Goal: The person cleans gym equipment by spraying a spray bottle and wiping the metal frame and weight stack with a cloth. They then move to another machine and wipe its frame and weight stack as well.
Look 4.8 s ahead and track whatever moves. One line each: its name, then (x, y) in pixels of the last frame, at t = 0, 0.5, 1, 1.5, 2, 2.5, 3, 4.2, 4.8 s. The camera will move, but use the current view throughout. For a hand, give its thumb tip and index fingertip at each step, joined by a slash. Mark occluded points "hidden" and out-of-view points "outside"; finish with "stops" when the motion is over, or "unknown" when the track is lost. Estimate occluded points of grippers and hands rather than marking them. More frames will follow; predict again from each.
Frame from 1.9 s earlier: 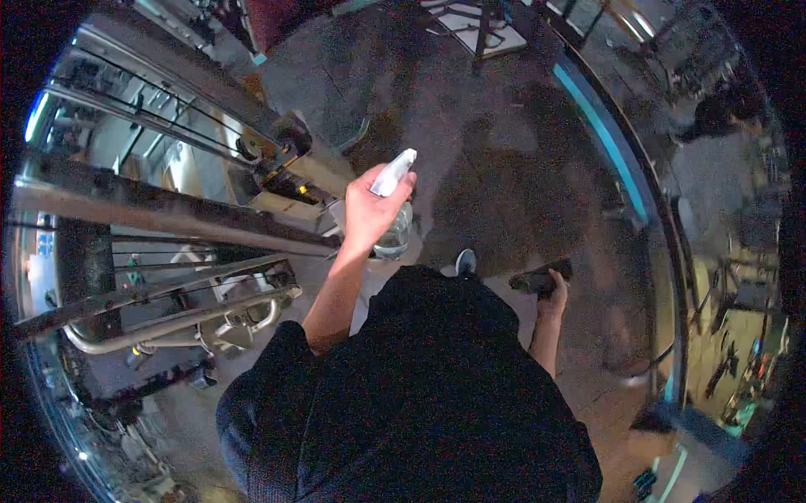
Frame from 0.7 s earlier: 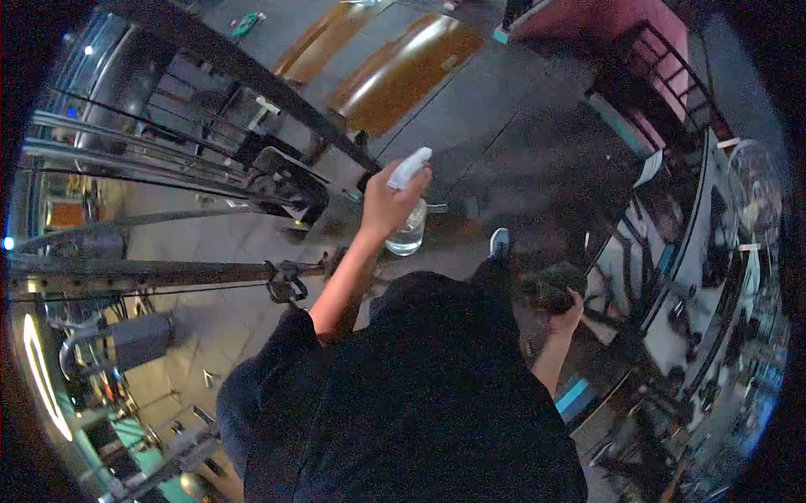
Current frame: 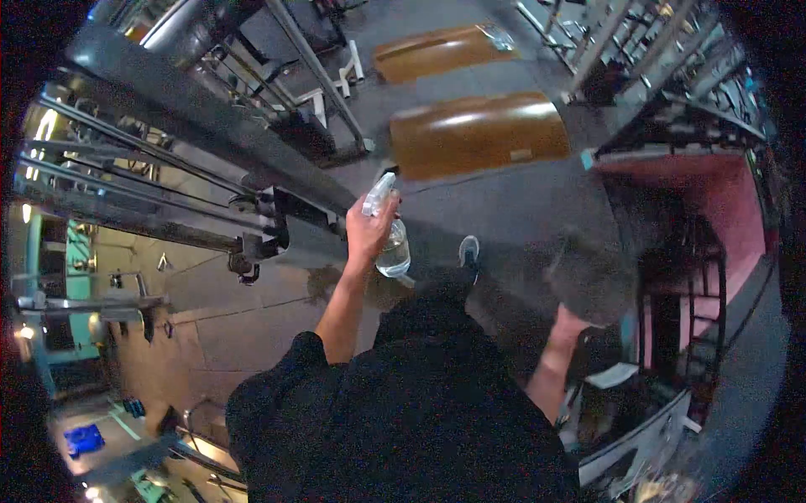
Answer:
clear spray bottle with white nozzle: (388, 229) (397, 96) (407, 93) (394, 79) (364, 41) (337, 20) (318, 2) outside (357, 15)
dark grey cleaning cloth: (591, 279) (548, 128) (533, 27) (513, 29) (474, 18) (414, 3) outside outside (180, 21)
left hand: (395, 195)/(390, 193) (391, 65)/(383, 68) (379, 72)/(368, 81) (375, 62)/(368, 69) (346, 24)/(336, 33) (322, 6)/(316, 15) outside/(300, 1) outside (339, 14)/(342, 20)
right hand: (602, 292)/(594, 268) (558, 127)/(539, 122) (531, 15)/(515, 15) (509, 14)/(492, 15) (471, 6)/(452, 8) (403, 1)/(393, 3) outside (285, 1)/outside (174, 20)/(170, 25)

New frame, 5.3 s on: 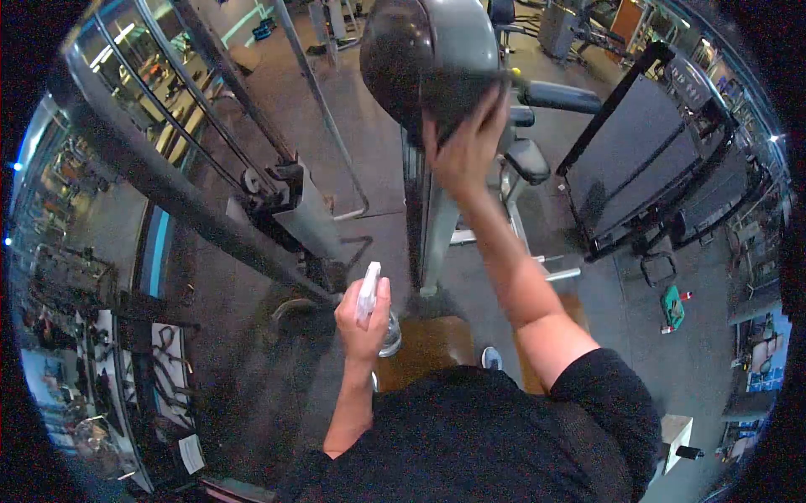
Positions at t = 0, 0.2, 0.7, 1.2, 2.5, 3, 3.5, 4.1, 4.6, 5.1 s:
clear spray bottle with white nozzle: (378, 316) (379, 319) (385, 324) (390, 327) (364, 348) (369, 338) (319, 362) (337, 305) (342, 307) (345, 309)
dark grey cleaning cloth: (461, 98) (454, 169) hidden hidden (476, 161) (429, 243) (460, 229) hidden hidden hidden
right hand: (429, 122)/(497, 92) (430, 178)/(486, 158) unknown

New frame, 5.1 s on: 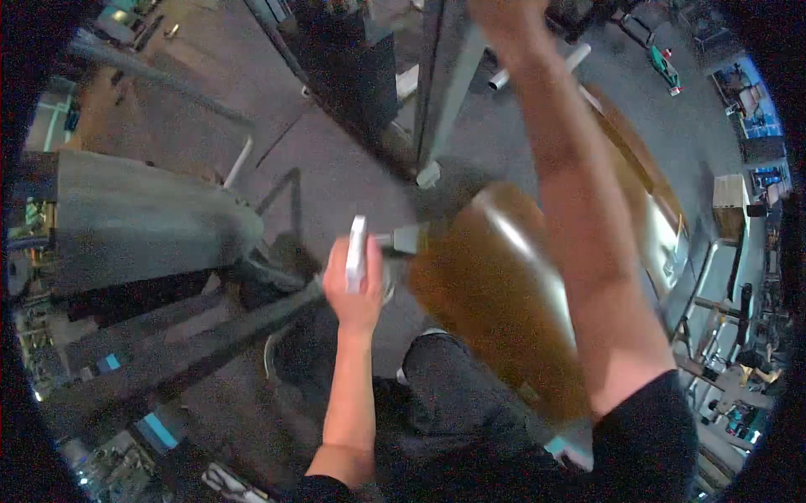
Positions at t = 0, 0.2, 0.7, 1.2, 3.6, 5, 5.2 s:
clear spray bottle with white nozzle: (349, 306) (350, 300) (355, 311) (362, 312) (365, 319) hidden hidden
dark grey cleaning cloth: hidden (460, 73) (434, 153) (430, 11) hidden hidden hidden

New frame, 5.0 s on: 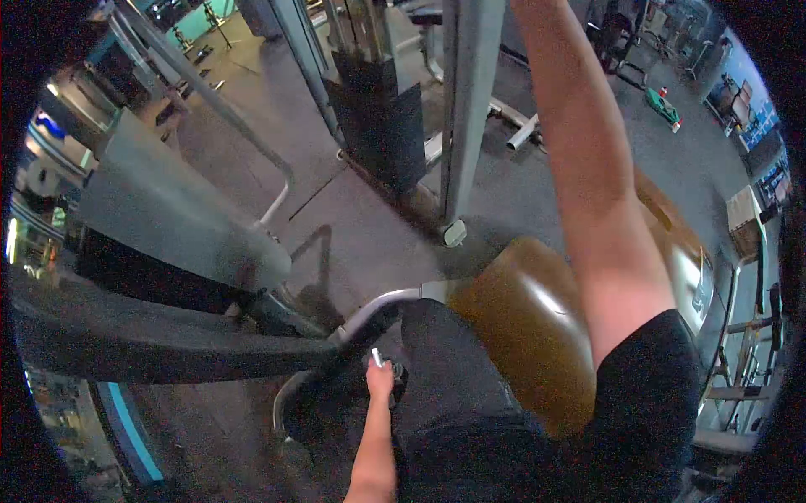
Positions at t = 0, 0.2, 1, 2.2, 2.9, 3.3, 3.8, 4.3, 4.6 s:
dark grey cleaning cloth: hidden hidden (460, 197) hidden (461, 199) (454, 221) (480, 277) (454, 223) (454, 231)

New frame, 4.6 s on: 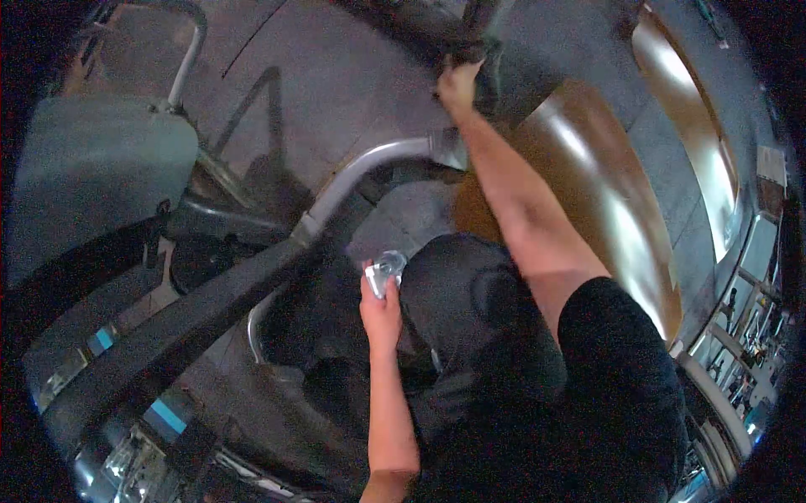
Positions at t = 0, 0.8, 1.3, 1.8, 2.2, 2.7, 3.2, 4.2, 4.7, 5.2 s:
clear spray bottle with white nozzle: (384, 272) (386, 273) (383, 273) (383, 275) (382, 271) (384, 274) (386, 274) (386, 272) (364, 272) (461, 486)
dark grey cleaning cloth: (476, 65) (484, 54) (475, 72) (487, 62) (513, 77) (479, 68) (474, 67) (458, 105) (609, 260) (659, 429)
left hand: (389, 281)/(366, 264) (391, 280)/(367, 265) (390, 279)/(368, 264) (390, 282)/(369, 266) (388, 277)/(370, 262) (391, 282)/(369, 267) (391, 281)/(370, 265) (390, 274)/(366, 263) (368, 274)/(350, 262) outside/(419, 471)
right hand: (443, 64)/(453, 55) (452, 62)/(456, 52) (474, 71)/(478, 72) (450, 73)/(458, 55) (530, 65)/(527, 73) (447, 77)/(469, 56) (449, 74)/(472, 56) (484, 99)/(481, 94) (636, 252)/(622, 250) (666, 433)/(667, 417)

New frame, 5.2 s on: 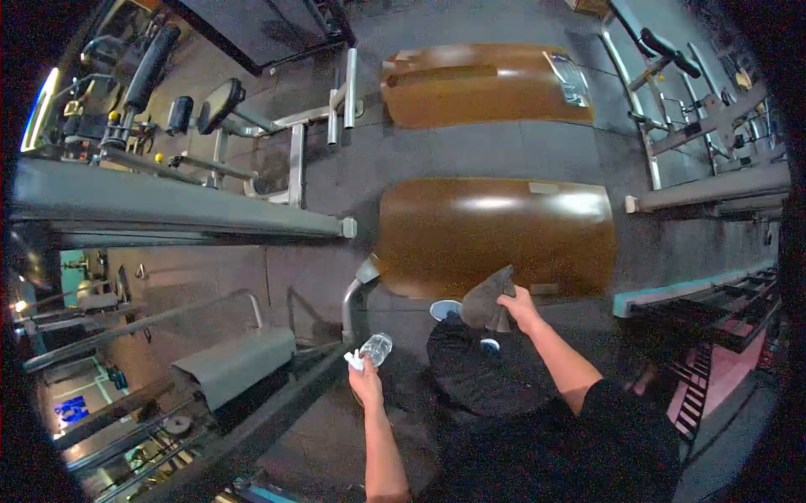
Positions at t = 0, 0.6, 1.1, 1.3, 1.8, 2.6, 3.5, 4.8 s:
clear spray bottle with white nozzle: (370, 353) (389, 402) (346, 184) (359, 116) (321, 111) (313, 179) (312, 185) (315, 186)
dark grey cleaning cloth: (489, 302) (604, 210) outside outside (394, 1) (308, 117) (299, 116) (296, 110)
left hand: (367, 356)/(360, 354) (382, 401)/(376, 398) (335, 182)/(336, 199) (348, 118)/(348, 132) (320, 110)/(317, 127) (312, 178)/(307, 188) (310, 178)/(299, 184) (305, 183)/(305, 188)
right hand: (498, 299)/(495, 292) (615, 201)/(616, 197) outside outside outside (308, 111)/(307, 111) (291, 104)/(291, 106) (289, 99)/(288, 102)

